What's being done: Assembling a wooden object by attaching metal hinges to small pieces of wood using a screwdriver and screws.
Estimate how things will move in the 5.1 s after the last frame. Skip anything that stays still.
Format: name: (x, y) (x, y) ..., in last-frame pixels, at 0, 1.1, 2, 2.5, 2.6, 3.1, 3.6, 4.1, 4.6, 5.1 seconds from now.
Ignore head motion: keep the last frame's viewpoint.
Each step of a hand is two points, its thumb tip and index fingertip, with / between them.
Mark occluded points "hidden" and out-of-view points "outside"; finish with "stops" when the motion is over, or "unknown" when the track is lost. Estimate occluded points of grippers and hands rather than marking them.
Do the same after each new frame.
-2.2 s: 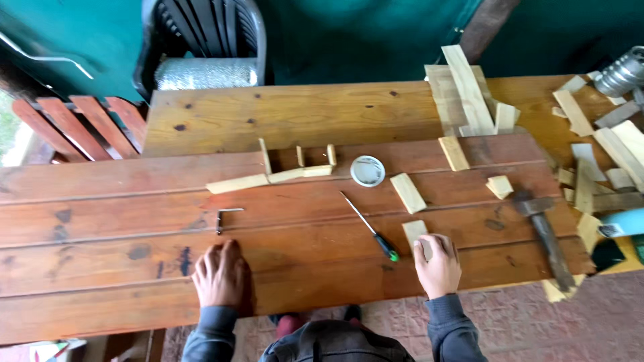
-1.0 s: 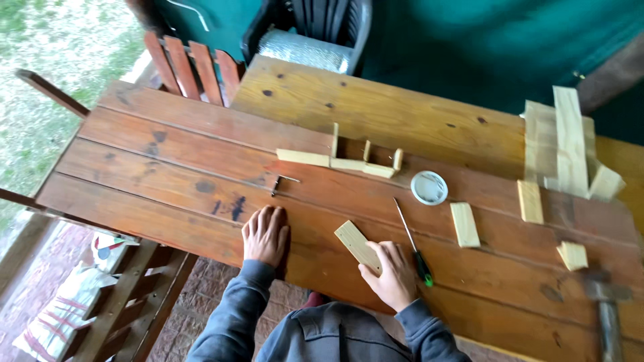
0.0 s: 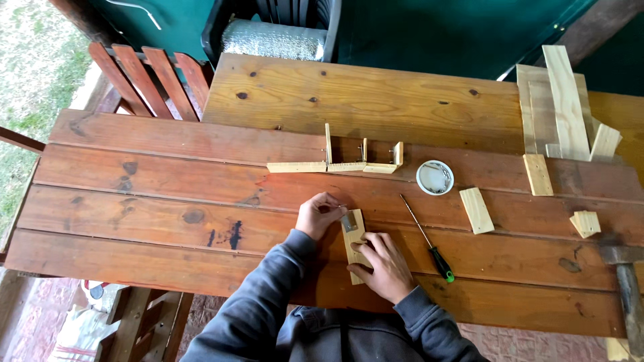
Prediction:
left hand: (346, 210)/(336, 210) (347, 214)/(340, 211) (349, 211)/(348, 208) (349, 210)/(346, 209) (350, 209)/(347, 209) (350, 210)/(347, 205) (351, 210)/(348, 205) (332, 211)/(333, 203) (329, 231)/(331, 219) (329, 232)/(330, 220)
right hand: (348, 267)/(354, 248) (346, 264)/(347, 236) (345, 275)/(347, 232) (343, 274)/(347, 232) (343, 274)/(348, 232) (343, 275)/(348, 235) (343, 274)/(349, 236) (351, 264)/(355, 234) (446, 176)/(448, 174) (439, 180)/(437, 178)

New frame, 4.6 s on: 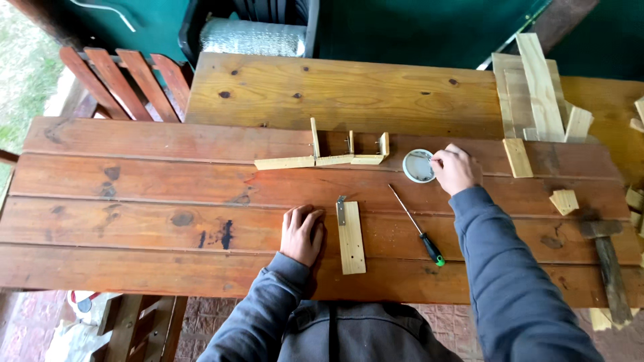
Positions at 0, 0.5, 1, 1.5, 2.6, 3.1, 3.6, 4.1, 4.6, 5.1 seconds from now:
screwdriver with black and green handle: (422, 234) (422, 234) (422, 234) (422, 234) (422, 234) (423, 236) (422, 206) hidden hidden (311, 167)
left hand: (321, 224)/(322, 212) (321, 225)/(322, 213) (337, 219)/(337, 208) (342, 222)/(338, 207) (340, 211)/(339, 206) stops
right hand: (432, 163)/(434, 161) (426, 168)/(423, 166) (356, 209)/(354, 204) (344, 208)/(346, 203) (347, 219)/(347, 210) (423, 257)/(425, 227) (431, 198)/(449, 170) (372, 198)/(376, 172) (367, 198)/(370, 172) (361, 199)/(361, 175)

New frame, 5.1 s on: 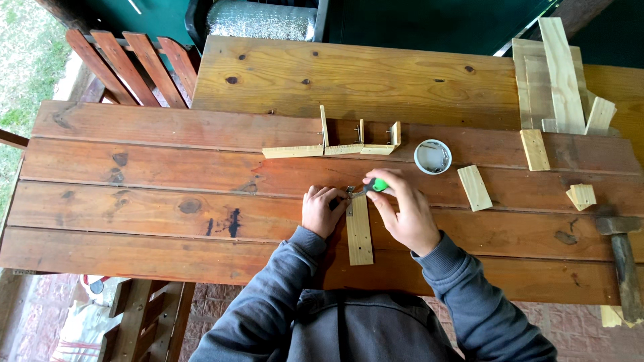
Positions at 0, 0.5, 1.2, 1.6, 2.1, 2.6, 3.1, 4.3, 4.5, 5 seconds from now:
screwdriver with black and green handle: (367, 188) (368, 184) (373, 178) (381, 180) (383, 177) (385, 176) (383, 180) (378, 184) (377, 182) (383, 180)
left hand: (347, 203)/(345, 197) (347, 203)/(347, 197) (347, 202)/(346, 196) (349, 203)/(347, 197) (351, 205)/(347, 198) (349, 206)/(347, 199) (347, 206)/(347, 199) (346, 217)/(344, 202) stops
right hand: (373, 192)/(374, 167) (358, 190)/(366, 168) (371, 182)/(378, 163) (369, 185)/(391, 165) (376, 182)/(375, 166) (375, 182)/(373, 157) (376, 190)/(379, 173) (376, 194)/(371, 178) (374, 193)/(379, 180) (386, 184)/(382, 163)

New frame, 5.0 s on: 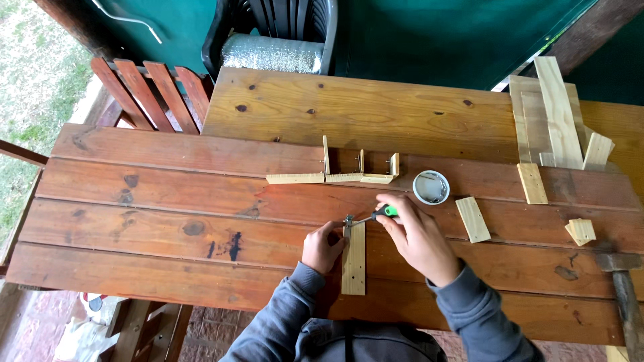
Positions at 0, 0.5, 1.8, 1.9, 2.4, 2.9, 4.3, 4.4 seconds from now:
screwdriver with black and green handle: (375, 214) (373, 222) (443, 248) (458, 261) (419, 263) stops
left hand: (345, 242)/(345, 224) (346, 241)/(345, 224) (347, 243)/(347, 239) (347, 241)/(347, 239) (348, 243)/(350, 239) (346, 245)/(351, 241) (347, 243)/(348, 236) (348, 247)/(348, 237)
right hand: (381, 215)/(378, 195) (395, 217)/(390, 220) (439, 256)/(431, 243) (447, 267)/(440, 251) (434, 240)/(434, 239) (429, 189)/(429, 191) (420, 184)/(416, 181) (393, 196)/(388, 194)

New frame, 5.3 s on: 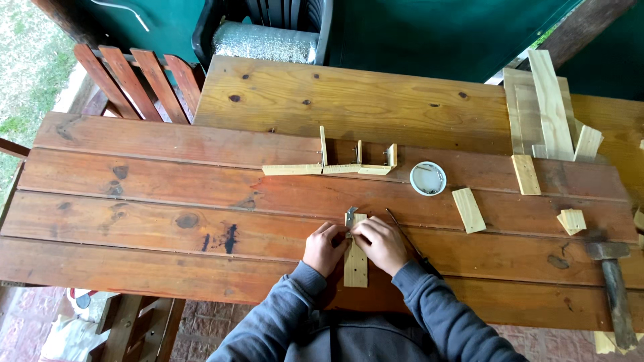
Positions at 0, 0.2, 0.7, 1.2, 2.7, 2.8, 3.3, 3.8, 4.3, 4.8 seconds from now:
screwdriver with black and green handle: (416, 250) (416, 250) (416, 250) (416, 250) (385, 230) (385, 229) stops
right hand: (353, 232)/(354, 236) (355, 233)/(355, 239) (358, 235)/(355, 239) (358, 238)/(354, 239) (392, 230)/(401, 207) (391, 229)/(401, 206) (380, 231)/(390, 212) (384, 233)/(377, 215) (374, 226)/(378, 215) (377, 232)/(383, 221)

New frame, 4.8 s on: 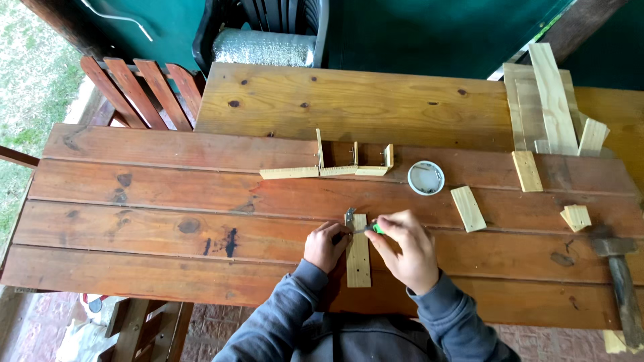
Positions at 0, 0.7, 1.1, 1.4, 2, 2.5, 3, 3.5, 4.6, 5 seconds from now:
metal angle bracket: (349, 221) (349, 221) (349, 221) (349, 221) (349, 221) (349, 221) (349, 221) (349, 221) (352, 220) (372, 223)
screwdriver with black and green handle: (370, 228) (372, 227) (372, 228) (369, 231) (369, 228) (367, 233) (368, 230) (366, 233) (412, 232) (446, 252)
left hand: (348, 235)/(350, 232) (350, 237)/(351, 233) (350, 237)/(351, 231) (351, 238)/(351, 233) (351, 236)/(351, 231) (350, 239)/(350, 227) (349, 239)/(352, 228) (349, 238)/(352, 228) (354, 240)/(352, 228) (355, 253)/(362, 222)
right hand: (373, 233)/(378, 222) (373, 233)/(384, 222) (381, 234)/(365, 216) (371, 238)/(365, 222) (368, 237)/(372, 220) (376, 239)/(363, 215) (376, 240)/(370, 224) (366, 240)/(373, 225) (426, 233)/(442, 222) (452, 275)/(465, 266)

